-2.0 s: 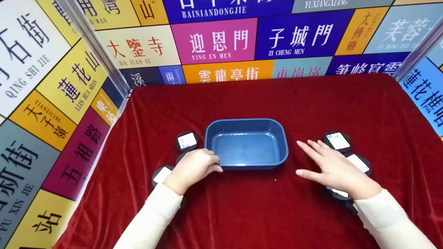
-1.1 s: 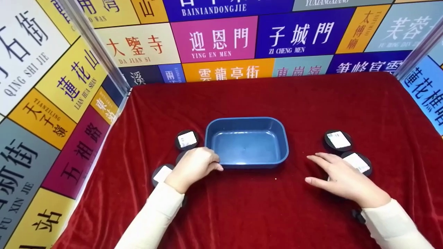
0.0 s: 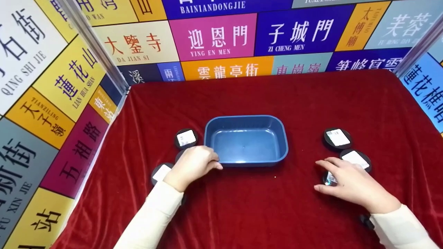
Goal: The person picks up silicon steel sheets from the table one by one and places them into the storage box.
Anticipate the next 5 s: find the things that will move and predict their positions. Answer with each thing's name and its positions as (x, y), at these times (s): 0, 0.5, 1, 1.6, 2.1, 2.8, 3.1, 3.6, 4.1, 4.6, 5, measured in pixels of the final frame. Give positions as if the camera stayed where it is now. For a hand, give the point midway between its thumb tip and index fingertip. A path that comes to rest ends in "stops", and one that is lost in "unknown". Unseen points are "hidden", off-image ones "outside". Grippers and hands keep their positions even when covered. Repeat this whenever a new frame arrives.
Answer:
black round steel disc with white label: (332, 180) (332, 180) (332, 181) (331, 181) (329, 177) (322, 174) (320, 171) (320, 168) (318, 164) (316, 161) (314, 158)
right hand: (319, 171) (323, 176) (326, 178) (326, 176) (324, 173) (319, 169) (317, 167) (317, 164) (316, 160) (314, 157) (312, 154)

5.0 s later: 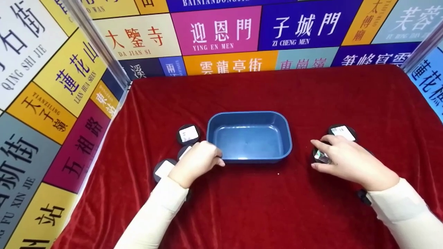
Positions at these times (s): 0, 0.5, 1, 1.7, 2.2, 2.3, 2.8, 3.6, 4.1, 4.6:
black round steel disc with white label: (321, 156) (320, 153) (318, 148) (311, 143) (307, 140) (305, 139) (302, 135) (291, 131) (284, 130) (279, 128)
right hand: (317, 151) (315, 147) (313, 143) (306, 137) (301, 135) (300, 134) (297, 131) (286, 128) (280, 128) (274, 127)

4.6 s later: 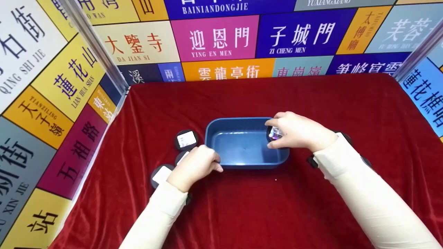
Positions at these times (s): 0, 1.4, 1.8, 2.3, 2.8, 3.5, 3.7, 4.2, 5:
black round steel disc with white label: (276, 133) (266, 134) (264, 134) (262, 133) (261, 133) (261, 135) (260, 136) (261, 139) (261, 142)
right hand: (272, 133) (262, 135) (261, 135) (259, 134) (257, 133) (256, 134) (256, 136) stops

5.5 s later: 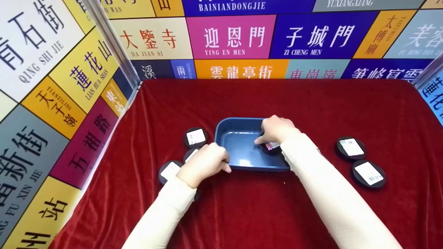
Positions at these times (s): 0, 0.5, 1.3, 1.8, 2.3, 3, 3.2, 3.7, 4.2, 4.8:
right hand: (265, 138) (268, 136) (270, 127) (273, 127) (278, 128) (286, 130) (288, 131) (291, 131) (294, 132) (301, 135)

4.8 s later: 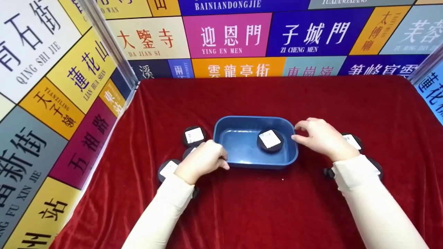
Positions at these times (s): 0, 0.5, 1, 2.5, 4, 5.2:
black round steel disc with white label: (350, 143) (350, 143) (350, 143) hidden (342, 141) (341, 139)
right hand: (298, 131) (302, 132) (306, 134) (324, 134) (338, 138) (335, 136)

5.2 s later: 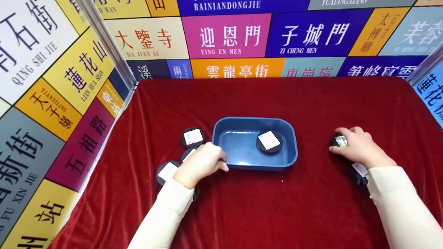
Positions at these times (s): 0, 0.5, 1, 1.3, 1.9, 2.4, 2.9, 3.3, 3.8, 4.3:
black round steel disc with white label: (341, 141) (337, 142) (331, 139) (325, 138) (319, 135) (315, 134) (309, 133) (304, 131) (300, 131) (294, 131)
right hand: (335, 137) (332, 137) (327, 134) (322, 133) (317, 130) (312, 129) (305, 129) (300, 128) (296, 127) (291, 129)

